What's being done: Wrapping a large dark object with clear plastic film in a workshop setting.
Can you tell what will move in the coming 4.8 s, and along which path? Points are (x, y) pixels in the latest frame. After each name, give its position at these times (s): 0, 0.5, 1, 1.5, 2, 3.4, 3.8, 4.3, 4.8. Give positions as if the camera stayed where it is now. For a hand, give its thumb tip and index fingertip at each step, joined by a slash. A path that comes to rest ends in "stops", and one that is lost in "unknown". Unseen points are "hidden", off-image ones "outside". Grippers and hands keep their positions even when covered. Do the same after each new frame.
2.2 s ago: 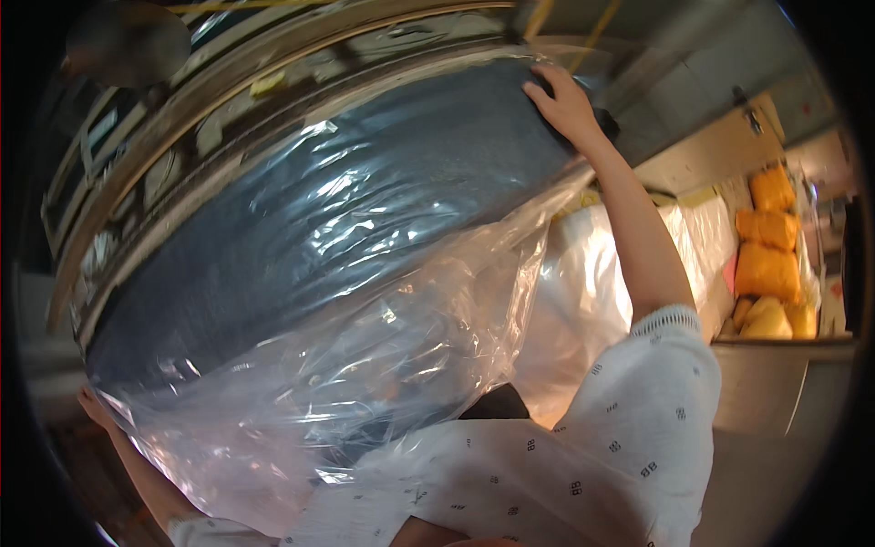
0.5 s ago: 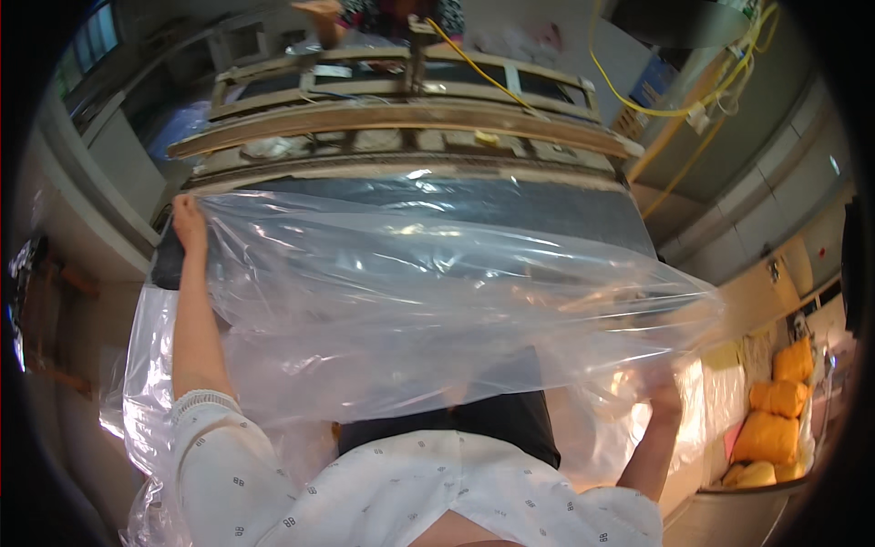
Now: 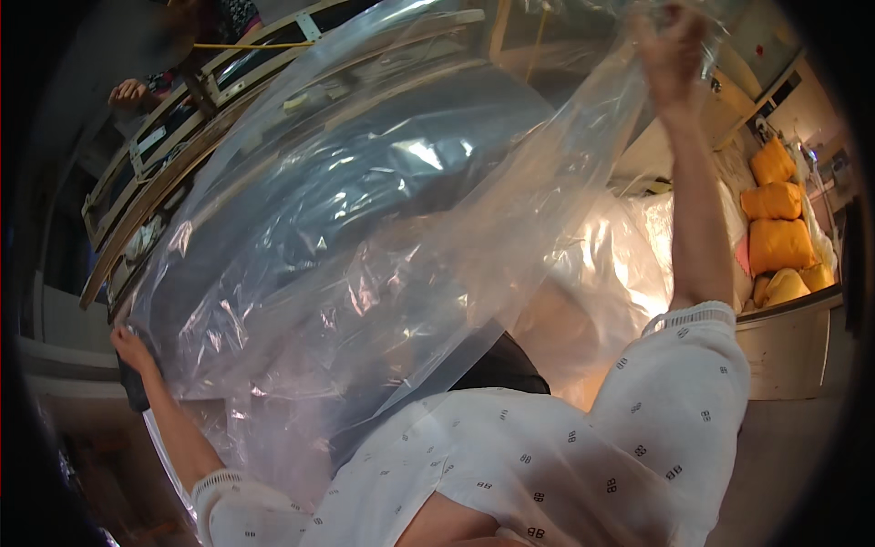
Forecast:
large clear plastic film: (383, 246) (363, 271) (346, 273) (342, 294) (335, 301) (251, 339) (281, 306) (278, 294) (272, 302)
left hand: (120, 326)/(117, 326) (106, 446)/(107, 450) (115, 453)/(117, 459) (118, 467)/(120, 472) (122, 486)/(121, 484) (82, 429)/(81, 420) (119, 302)/(120, 301) (122, 285)/(121, 289) (108, 314)/(112, 309)
right hand: (634, 32)/(664, 11) (510, 108)/(514, 92) (483, 90)/(494, 65) (465, 124)/(472, 97) (454, 127)/(460, 100) outside (482, 55)/(484, 55) (473, 47)/(483, 51) (489, 37)/(494, 40)

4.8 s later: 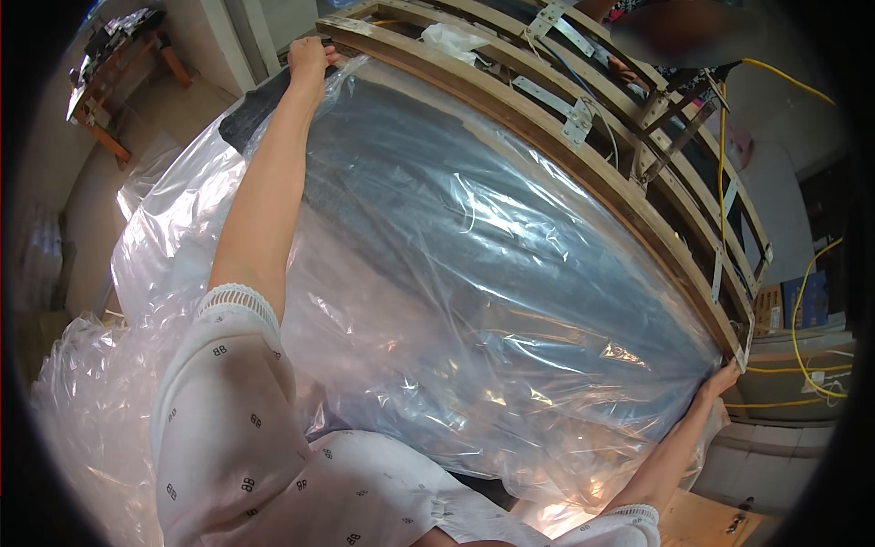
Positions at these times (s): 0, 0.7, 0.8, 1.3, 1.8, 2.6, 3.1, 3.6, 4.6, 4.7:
large clear plastic film: (451, 287) (408, 266) (388, 266) (391, 275) (509, 354) (544, 390) (552, 396) (561, 391) (520, 343) (522, 341)
left hand: (319, 37)/(326, 39) (284, 29)/(296, 42) (263, 39)/(277, 46) (238, 63)/(250, 61) (280, 54)/(280, 39) (336, 120)/(332, 116) (315, 141)/(312, 138) (305, 74)/(317, 76) (410, 71)/(397, 72) (407, 70)/(400, 71)
right hand: (735, 357)/(732, 356) (715, 398)/(724, 395) (710, 403)/(721, 399) (701, 411)/(716, 405) (654, 412)/(680, 393) (663, 415)/(679, 405) (681, 406)/(688, 398) (748, 370)/(744, 367) (719, 337)/(719, 346) (723, 341)/(719, 348)

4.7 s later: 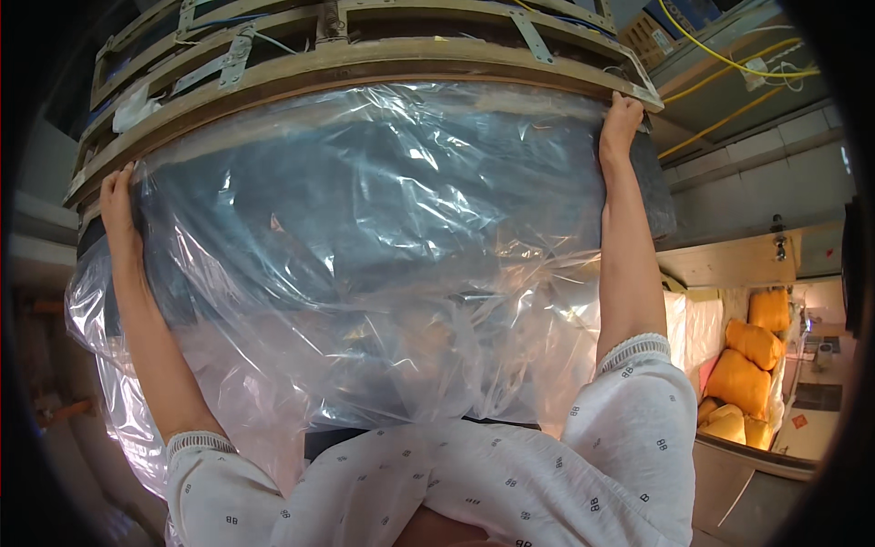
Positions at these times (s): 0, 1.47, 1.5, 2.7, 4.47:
large clear plastic film: (376, 267) (326, 302) (311, 306) (274, 298) (409, 207)
left hand: (127, 166)/(128, 169) (238, 396)/(239, 389) (181, 395)/(180, 385) unknown
right hand: (614, 93)/(618, 103) (638, 176)/(634, 173) (624, 191)/(619, 185) (548, 343)/(539, 343) (721, 155)/(739, 150)

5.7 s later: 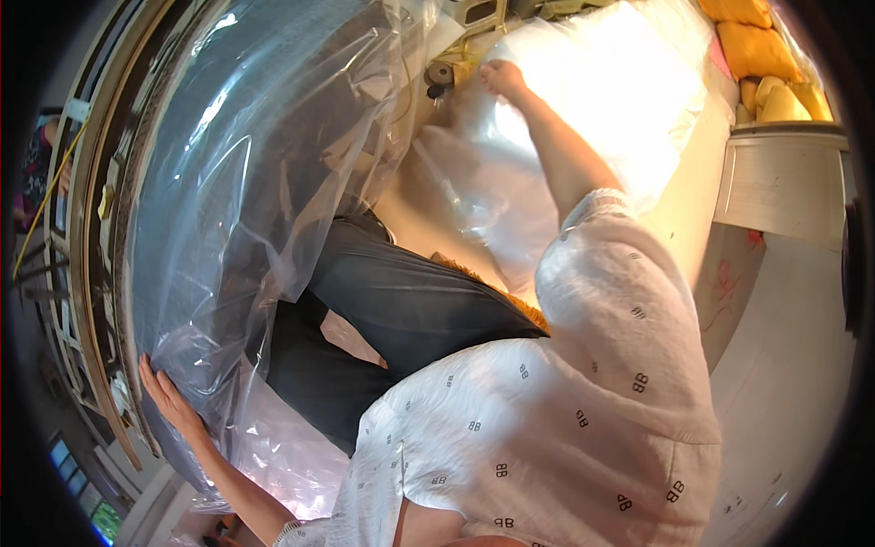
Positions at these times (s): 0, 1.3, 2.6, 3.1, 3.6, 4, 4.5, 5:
large clear plastic film: (246, 191) (257, 146) stops
clear plastic sheet: (513, 150) (597, 197) (273, 469) (271, 446) (253, 437) (248, 427) (250, 451) (243, 447)
left hand: (159, 372)/(144, 353) (216, 318)/(179, 284) (210, 486)/(208, 494) (189, 449)/(182, 442) (149, 421)/(141, 410) (143, 402)/(145, 395) (156, 458)/(155, 460) (193, 487)/(194, 489)
right hand: (484, 69)/(488, 74) (539, 161)/(536, 150) (265, 517)/(235, 514) (239, 412)/(204, 413) (243, 413)/(203, 412) (242, 414)/(202, 412) (196, 386)/(203, 380) (177, 339)/(181, 322)

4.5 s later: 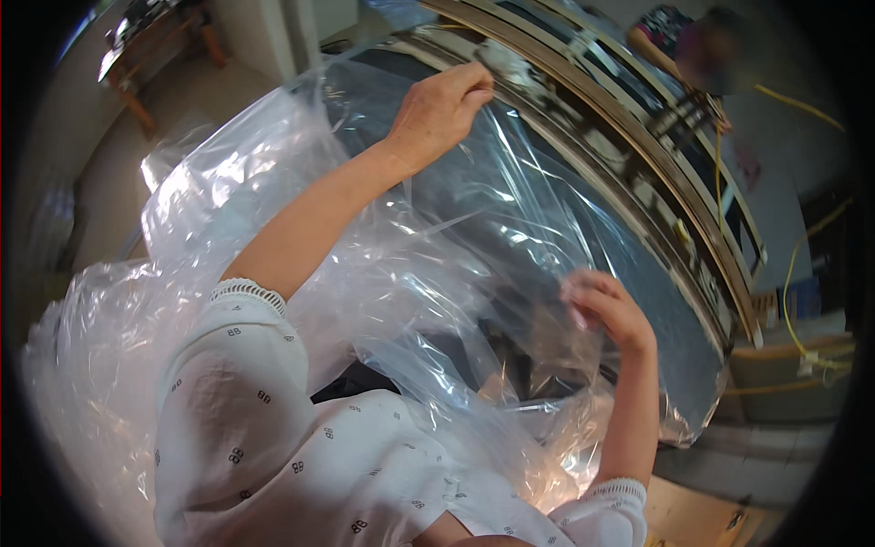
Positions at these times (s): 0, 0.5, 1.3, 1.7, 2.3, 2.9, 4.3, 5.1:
large clear plastic film: (636, 301) (636, 301) (574, 244) (587, 280) (595, 298) (512, 297) (380, 266) (393, 250)
clear plastic sheet: (458, 280) (451, 260) (448, 298) (495, 372) (568, 360) (539, 339) (525, 276) (553, 287)
left hand: (487, 96)/(482, 89) (342, 62)/(335, 61) (351, 45)/(352, 51) (371, 52)/(373, 43) (324, 44)/(319, 40) (257, 39)/(262, 41) (437, 47)/(429, 46) (397, 39)/(388, 43)
right hand: (582, 291)/(574, 292) (628, 310)/(626, 311) (589, 355)/(585, 355) (586, 474)/(587, 471) (725, 383)/(733, 379) (673, 356)/(685, 339) (724, 340)/(724, 343) (729, 339)/(729, 344)

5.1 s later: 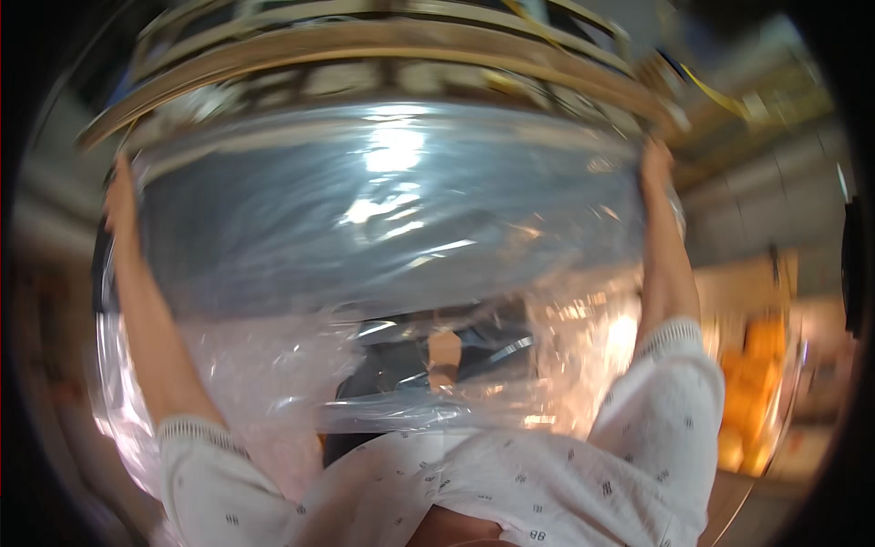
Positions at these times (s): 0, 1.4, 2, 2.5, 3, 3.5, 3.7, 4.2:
large clear plastic film: (273, 328) (353, 434) (327, 455) (276, 392) (281, 374) (278, 379) (270, 408) (171, 448)
clear plastic sheet: (403, 260) (492, 319) (467, 305) (418, 271) (416, 266) (417, 266) (417, 276) (387, 297)
left hand: (107, 186)/(110, 191) (104, 358)/(98, 359) (91, 339)/(91, 319) (155, 152)/(152, 153) (160, 150)/(150, 167) (151, 158)/(143, 164) (120, 191)/(125, 189) (345, 148)/(331, 140)
right hand: (641, 130)/(645, 133) (599, 222)/(609, 191) (635, 125)/(633, 124) (604, 127)/(606, 128) (609, 127)/(620, 133) (620, 123)/(620, 134) (601, 155)/(607, 155) (596, 219)/(603, 174)

